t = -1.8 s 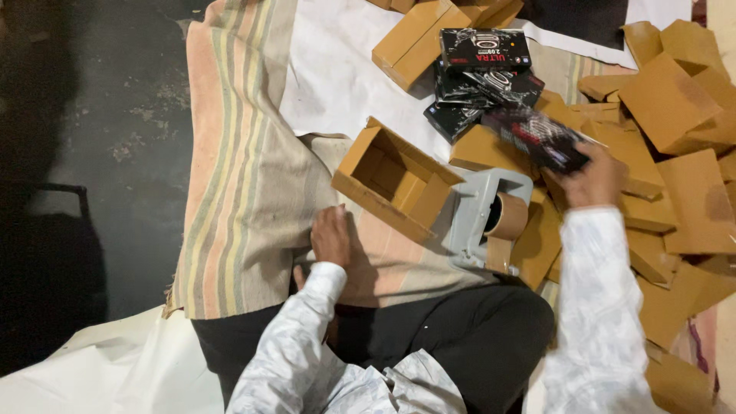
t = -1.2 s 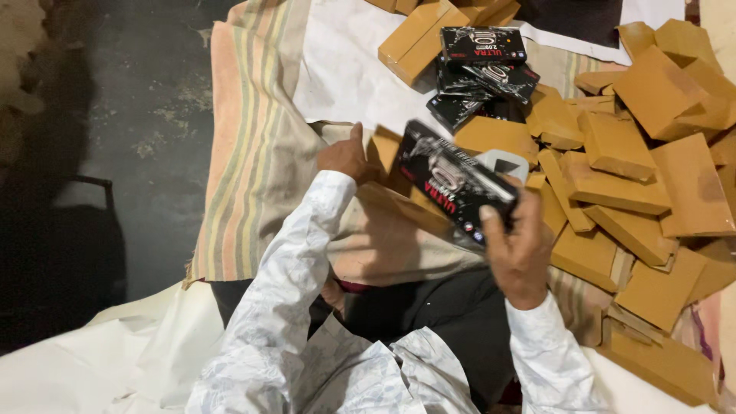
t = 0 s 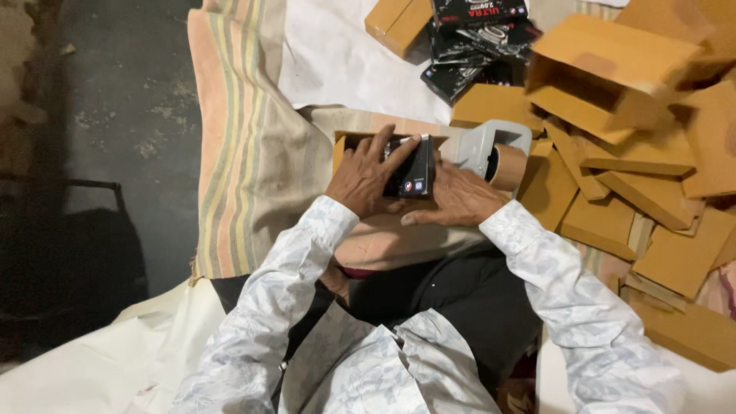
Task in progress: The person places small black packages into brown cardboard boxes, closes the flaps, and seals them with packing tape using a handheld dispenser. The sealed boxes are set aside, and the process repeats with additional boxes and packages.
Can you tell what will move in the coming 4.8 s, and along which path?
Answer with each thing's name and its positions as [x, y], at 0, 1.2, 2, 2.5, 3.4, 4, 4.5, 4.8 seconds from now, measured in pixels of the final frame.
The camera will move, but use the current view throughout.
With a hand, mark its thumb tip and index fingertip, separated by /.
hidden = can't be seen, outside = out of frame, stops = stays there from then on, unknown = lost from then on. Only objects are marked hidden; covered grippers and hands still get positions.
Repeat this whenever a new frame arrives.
black ULTRA package: [407, 166] [367, 169] [382, 163] hidden hidden hidden hidden hidden
strip of brown tape: hidden hidden hidden hidden [491, 213] [468, 241] [435, 251] [382, 174]
left hand: [398, 208]/[414, 133] [385, 214]/[393, 184] [385, 185]/[363, 130] [409, 231]/[419, 161] [443, 234]/[492, 176] [440, 231]/[487, 171] [438, 213]/[398, 139] [405, 212]/[350, 152]
right hand: [411, 216]/[430, 185] [402, 203]/[409, 175] [415, 186]/[435, 161] [417, 220]/[440, 195] [499, 214]/[493, 219] [469, 245]/[463, 255] [438, 249]/[441, 252] [388, 174]/[396, 169]

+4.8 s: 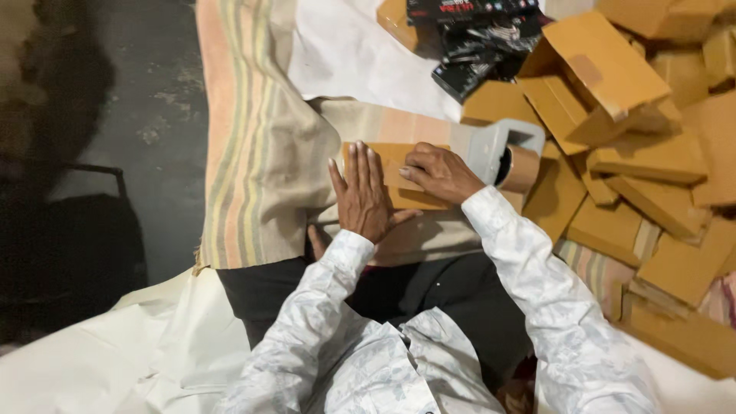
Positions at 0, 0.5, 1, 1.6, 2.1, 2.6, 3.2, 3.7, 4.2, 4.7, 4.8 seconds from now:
brown cardboard box: [397, 176] [383, 172] [382, 172] [391, 178] [388, 173] [395, 174] [405, 177] [409, 173] [414, 182] [411, 181] [409, 178]
left hand: [420, 215]/[368, 151] [407, 213]/[377, 151] [399, 207]/[367, 153] [363, 164]/[344, 137] [379, 148]/[356, 142] [402, 135]/[378, 144] [412, 146]/[398, 116] [428, 129]/[397, 128] [380, 155]/[369, 152] [368, 149]/[357, 157] [365, 150]/[354, 159]
right hand: [406, 175]/[413, 171] [393, 169]/[408, 167] [382, 154]/[403, 127] [350, 149]/[355, 121] [397, 138]/[408, 144] [408, 169]/[432, 143] [415, 125]/[432, 92] [384, 231]/[412, 186] [398, 152]/[413, 142] [386, 148]/[401, 145] [386, 152]/[399, 150]

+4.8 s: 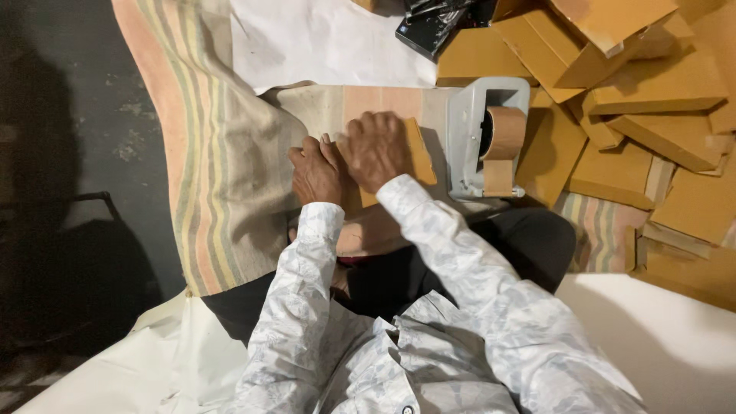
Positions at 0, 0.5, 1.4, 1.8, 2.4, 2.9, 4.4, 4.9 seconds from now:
brown cardboard box: [377, 163] [376, 167] [379, 164] [366, 160] [366, 158] [363, 160] [371, 182] [373, 182]
left hand: [326, 140]/[318, 151] [375, 160]/[351, 130] [371, 217]/[372, 130] [356, 199]/[356, 118] [363, 206]/[345, 119] [359, 204]/[346, 119] [351, 161]/[342, 140] [334, 143]/[300, 142]
right hand: [349, 138]/[364, 133] [397, 152]/[411, 118] [383, 187]/[397, 121] [371, 204]/[369, 118] [375, 204]/[361, 117] [368, 200]/[370, 131] [366, 174]/[369, 143] [392, 150]/[406, 134]

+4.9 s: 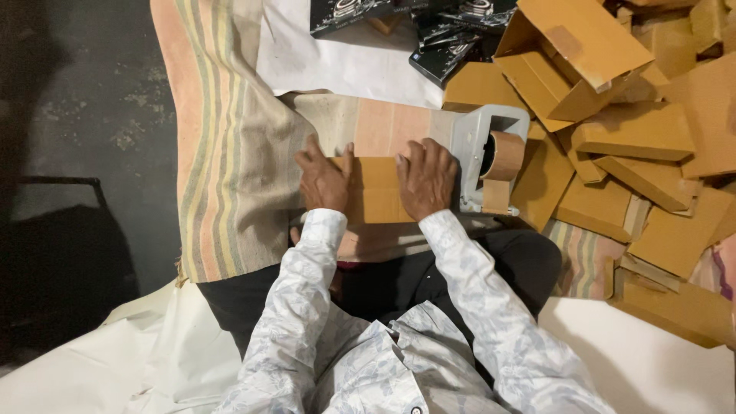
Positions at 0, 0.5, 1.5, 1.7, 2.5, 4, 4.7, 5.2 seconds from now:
brown cardboard box: [379, 190] [390, 221] outside outside hidden hidden hidden hidden
brown cardboard box: [570, 60] [570, 60] [570, 60] [570, 60] [570, 60] [376, 180] [347, 177] [376, 169]
black ULTRA package: [350, 14] [350, 14] [350, 14] [350, 14] [350, 14] [350, 14] [357, 14] [475, 86]
left hand: [347, 149]/[314, 146] [357, 159]/[341, 179] [351, 204]/[349, 205] [347, 202]/[344, 206] [351, 206]/[347, 207] [306, 190]/[313, 159] [289, 194]/[307, 179] [403, 194]/[379, 187]
right hand: [400, 161]/[414, 148] [422, 229]/[437, 201] outside outside [494, 222]/[489, 233] [409, 151]/[424, 134] [391, 5]/[394, 13] [533, 139]/[509, 130]

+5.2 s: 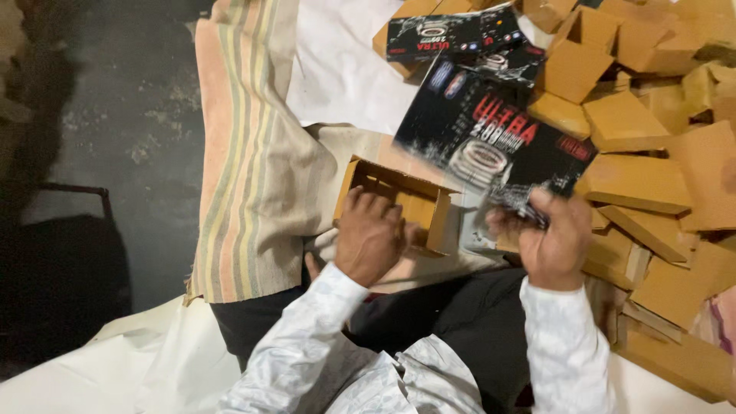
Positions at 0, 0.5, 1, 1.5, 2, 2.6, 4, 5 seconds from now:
brown cardboard box: [394, 207] [390, 235] [416, 217] [418, 218] [413, 227] [410, 222] [396, 216] [402, 215]
black ULTRA package: [492, 140] [465, 234] [438, 249] [429, 211] [411, 220] [406, 219] [396, 213] [396, 213]
left hand: [414, 229]/[391, 220] [450, 266]/[448, 263] [443, 260]/[442, 258] [448, 269]/[451, 260] [419, 247]/[427, 196] [404, 240]/[395, 222] [382, 209]/[362, 182] [402, 215]/[377, 170]
right hand: [543, 192]/[520, 180] [481, 262]/[499, 265] [458, 274]/[482, 274] [450, 224]/[452, 236] [432, 222]/[451, 232] [422, 236]/[443, 238] [403, 252]/[425, 199] [431, 214]/[446, 189]

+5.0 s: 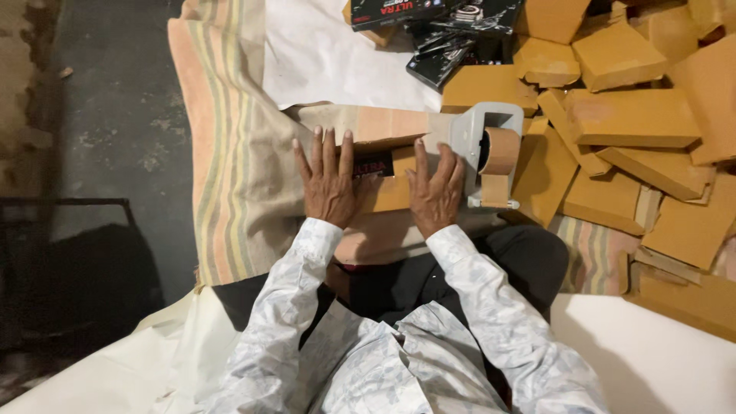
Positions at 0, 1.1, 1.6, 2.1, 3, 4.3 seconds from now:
brown cardboard box: [377, 176] [356, 182] [356, 182] [356, 182] [360, 185] [368, 181]
strip of brown tape: hidden [486, 193] [481, 238] [429, 257] [374, 178] hidden
left hand: [379, 176]/[346, 134] [447, 224]/[489, 152] [447, 225]/[476, 144] [447, 217]/[455, 131] [387, 217]/[346, 170] [376, 220]/[315, 177]
right hand: [411, 172]/[421, 143] [490, 189]/[490, 199] [484, 237]/[482, 247] [435, 265]/[436, 269] [382, 184]/[390, 168] [335, 154]/[351, 120]

